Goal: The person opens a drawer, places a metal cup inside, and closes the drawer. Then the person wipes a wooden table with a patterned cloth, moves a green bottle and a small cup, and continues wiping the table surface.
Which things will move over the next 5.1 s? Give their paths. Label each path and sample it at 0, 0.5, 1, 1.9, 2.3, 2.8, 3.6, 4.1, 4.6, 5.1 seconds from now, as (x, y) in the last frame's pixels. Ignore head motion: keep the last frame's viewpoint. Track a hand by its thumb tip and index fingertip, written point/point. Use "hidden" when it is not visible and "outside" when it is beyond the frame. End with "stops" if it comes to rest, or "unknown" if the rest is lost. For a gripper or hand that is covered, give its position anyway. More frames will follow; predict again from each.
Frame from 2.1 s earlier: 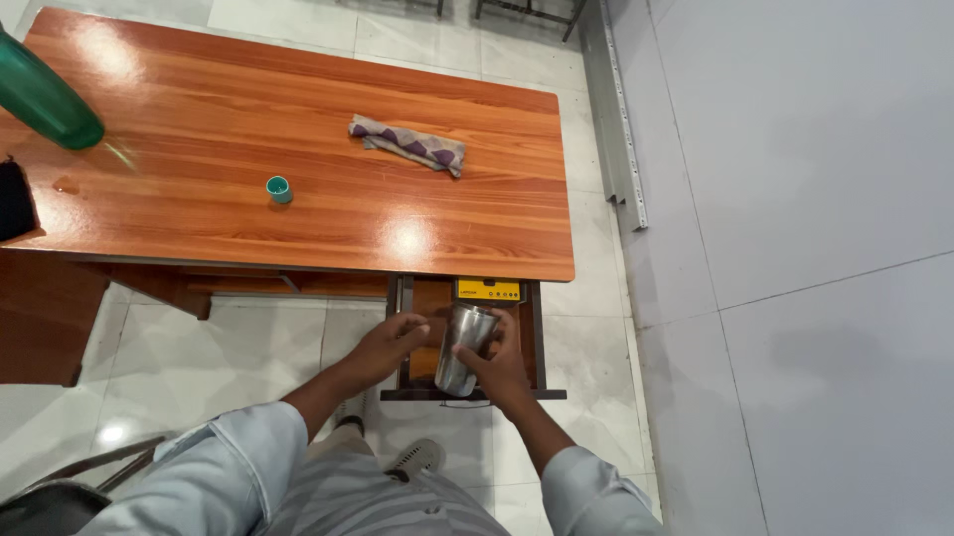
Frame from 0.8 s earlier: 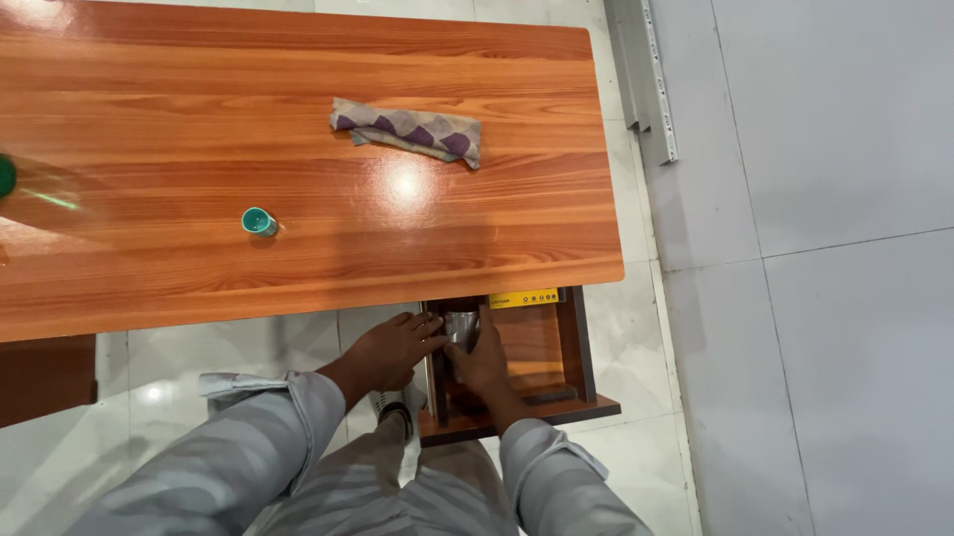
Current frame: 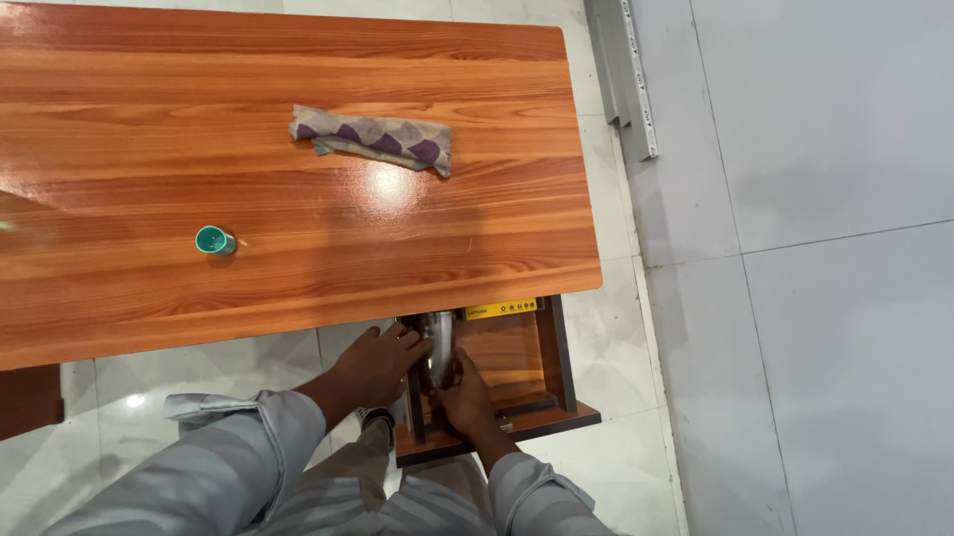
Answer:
steel cup: (440, 345) (435, 322) (439, 322) (446, 316) stops
purple and beige patterned cloth: (373, 138) (373, 138) (373, 138) (373, 138) (373, 138) (373, 138) (383, 145) (465, 296) (500, 354) (444, 359)
left hand: (401, 387)/(427, 339) (404, 389)/(427, 335) (402, 394)/(425, 343) (387, 421)/(415, 382) (418, 438)/(436, 372) (382, 371)/(400, 336) (341, 333)/(348, 285) (419, 320)/(403, 248) (462, 365)/(456, 341) (444, 410)/(422, 358)
right hand: (434, 393)/(457, 346) (436, 355)/(449, 321) (435, 348)/(453, 325) (488, 433)/(489, 438) (475, 436)/(489, 414) (470, 410)/(478, 395) (399, 189)/(400, 142) (477, 277)/(470, 263) (504, 349)/(504, 333) (455, 379)/(440, 359)

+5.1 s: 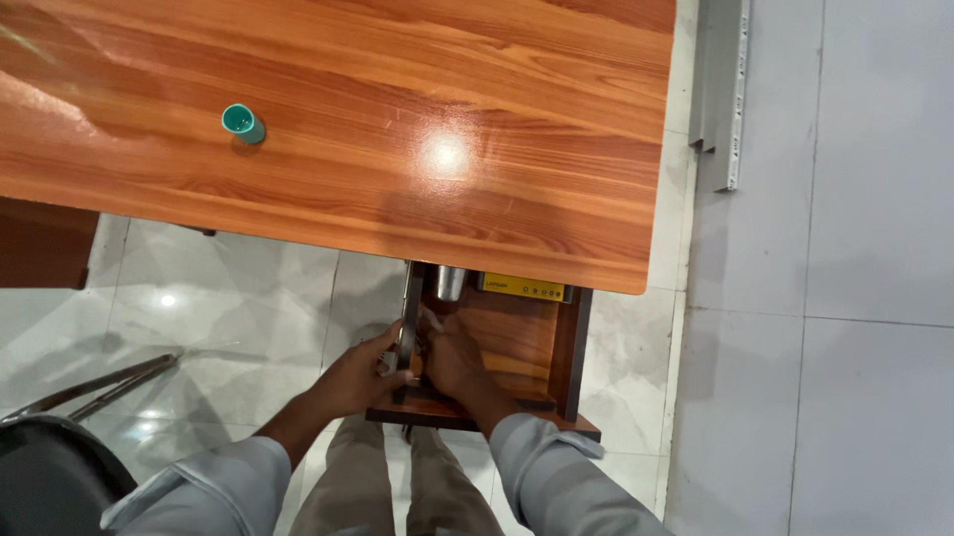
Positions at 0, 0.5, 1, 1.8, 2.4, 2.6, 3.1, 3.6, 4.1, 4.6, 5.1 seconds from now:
purple and beige patterned cloth: (429, 328) (428, 347) (431, 349) (424, 358) (419, 364) hidden hidden hidden (429, 377) (489, 355) (538, 332)
right hand: (432, 349)/(424, 325) (427, 367)/(420, 338) (417, 337)/(419, 315) (419, 348)/(421, 312) (435, 393)/(416, 371) (436, 390)/(421, 376) (518, 391)/(509, 391) (530, 404)/(514, 396) (440, 380)/(427, 366) (481, 362)/(484, 357) (523, 360)/(527, 328)

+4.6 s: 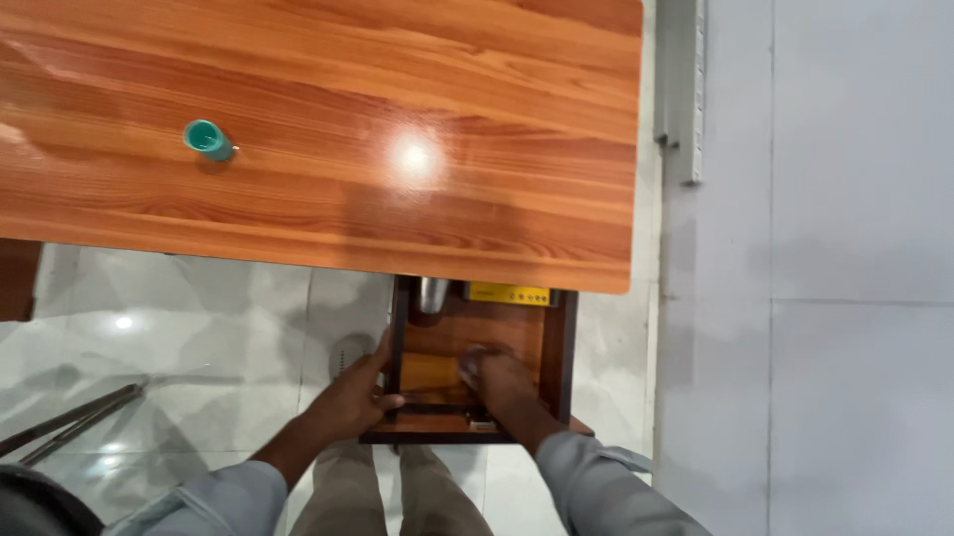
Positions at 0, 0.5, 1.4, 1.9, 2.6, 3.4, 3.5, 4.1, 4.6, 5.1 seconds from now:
wooden drawer: (479, 360) (479, 360) (479, 360) (466, 335) hidden hidden hidden hidden hidden hidden
purple and beige patterned cloth: (473, 366) (520, 341) (508, 463) (476, 438) (440, 379) (447, 350) (441, 330) (430, 320) (586, 339) (651, 369)
left hand: (399, 404)/(386, 326) (396, 402)/(384, 325) (412, 451)/(442, 357) (386, 406)/(437, 321) (385, 256)/(419, 227) (420, 273)/(422, 225) (431, 270)/(431, 229) (419, 293)/(420, 292) (544, 356)/(531, 324) (625, 374)/(617, 357)
right hand: (465, 373)/(467, 368) (506, 369)/(509, 337) (501, 452)/(512, 441) (475, 413)/(522, 397) (435, 361)/(486, 337) (454, 322)/(459, 318) (464, 306)/(453, 302) (473, 312)/(472, 284) (633, 366)/(633, 332) (683, 393)/(687, 374)

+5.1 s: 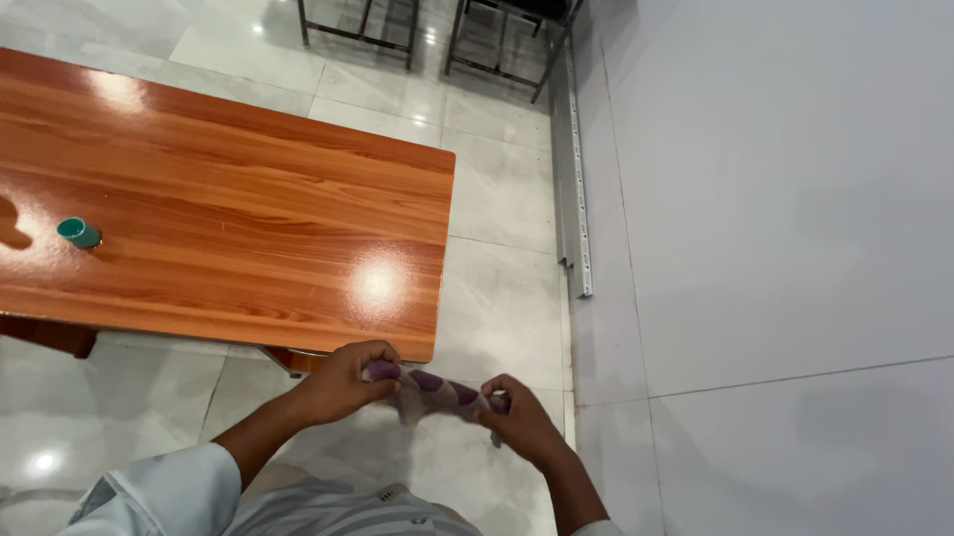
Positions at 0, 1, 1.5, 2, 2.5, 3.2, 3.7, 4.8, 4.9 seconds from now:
purple and beige patterned cloth: (437, 390) (327, 309) (291, 274) (287, 253) (291, 266) (215, 184) (227, 238) stops
left hand: (398, 389)/(396, 376) (285, 318)/(281, 310) (259, 279)/(256, 277) (258, 275)/(256, 278) (259, 320)/(257, 295) (175, 245)/(187, 235) (196, 267)/(203, 241) (188, 268)/(195, 259) (189, 266)/(197, 261)
right hand: (477, 415)/(484, 399) (380, 338)/(385, 322) (352, 301)/(355, 293) (347, 275)/(347, 268) (343, 267)/(335, 253) (315, 220)/(307, 213) (296, 263)/(304, 235) (328, 250)/(324, 256) (322, 249)/(320, 257)

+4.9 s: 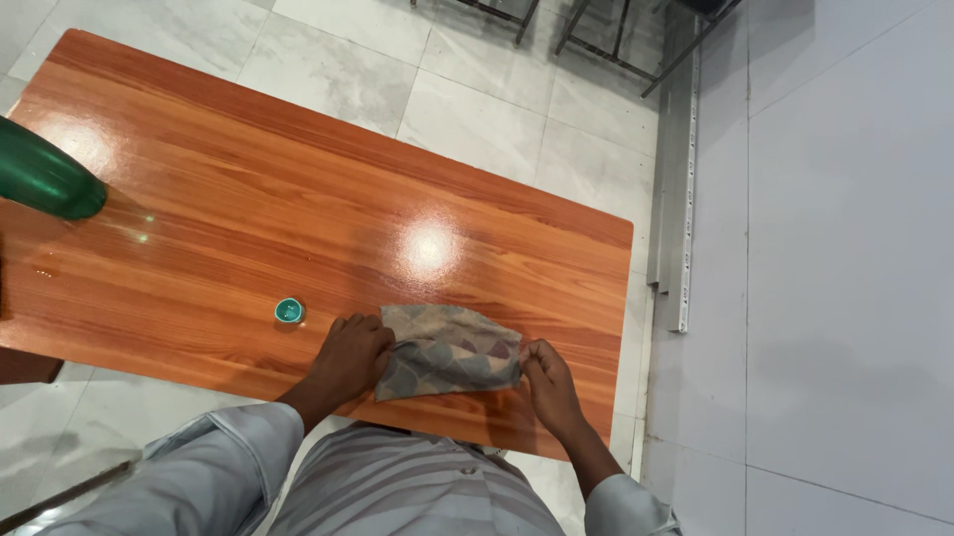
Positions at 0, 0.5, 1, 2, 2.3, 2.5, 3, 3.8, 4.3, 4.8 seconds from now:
purple and beige patterned cloth: (449, 351) (456, 339) (458, 330) (466, 344) (468, 350) (449, 372) (389, 382) (407, 379) stops
small green cup: (289, 311) (289, 311) (289, 311) (289, 311) (289, 311) (289, 311) (289, 311) (298, 309) (333, 301) (381, 311)
left hand: (387, 353)/(392, 345) (400, 356)/(401, 344) (411, 360)/(401, 321) (426, 392)/(422, 379) (437, 373)/(429, 372) (429, 362)/(419, 366) (297, 360)/(293, 358) (65, 291)/(6, 269) (7, 308)/outside outside
right hand: (525, 356)/(521, 364) (516, 358)/(514, 360) (516, 354)/(525, 337) (531, 364)/(535, 356) (521, 395)/(515, 349) (495, 383)/(488, 367) (421, 341)/(423, 317) (293, 324)/(298, 302) (326, 313)/(340, 293) (376, 323)/(389, 298)

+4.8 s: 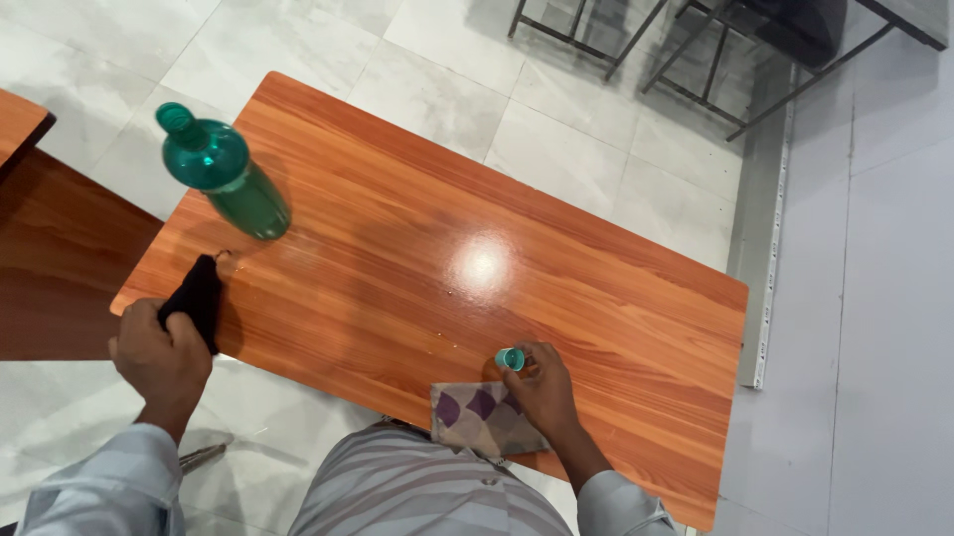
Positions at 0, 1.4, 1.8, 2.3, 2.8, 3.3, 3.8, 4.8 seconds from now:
purple and beige patterned cloth: (484, 417) (484, 417) (484, 417) (489, 408) (488, 416) (495, 418) (478, 415) (505, 422)
small green cup: (510, 359) (671, 455) (678, 465) stops
black cloth: (195, 301) (658, 385) (653, 373) stops
green plastic bottle: (228, 179) (228, 179) (228, 179) (228, 179) (228, 179) (228, 181) (340, 182) (729, 297)
left hand: (172, 318)/(176, 320) (653, 360)/(650, 367) (619, 349)/(620, 316) (486, 408)/(483, 363) (460, 431)/(463, 388) (260, 193)/(154, 138) (382, 190)/(341, 149) (768, 332)/(746, 277)
right hand: (504, 369)/(515, 347) (655, 458)/(674, 444) (663, 469)/(677, 451) (674, 451)/(713, 429) (514, 446)/(536, 396) (492, 435)/(533, 391) (490, 438)/(526, 392) (520, 470)/(531, 411)

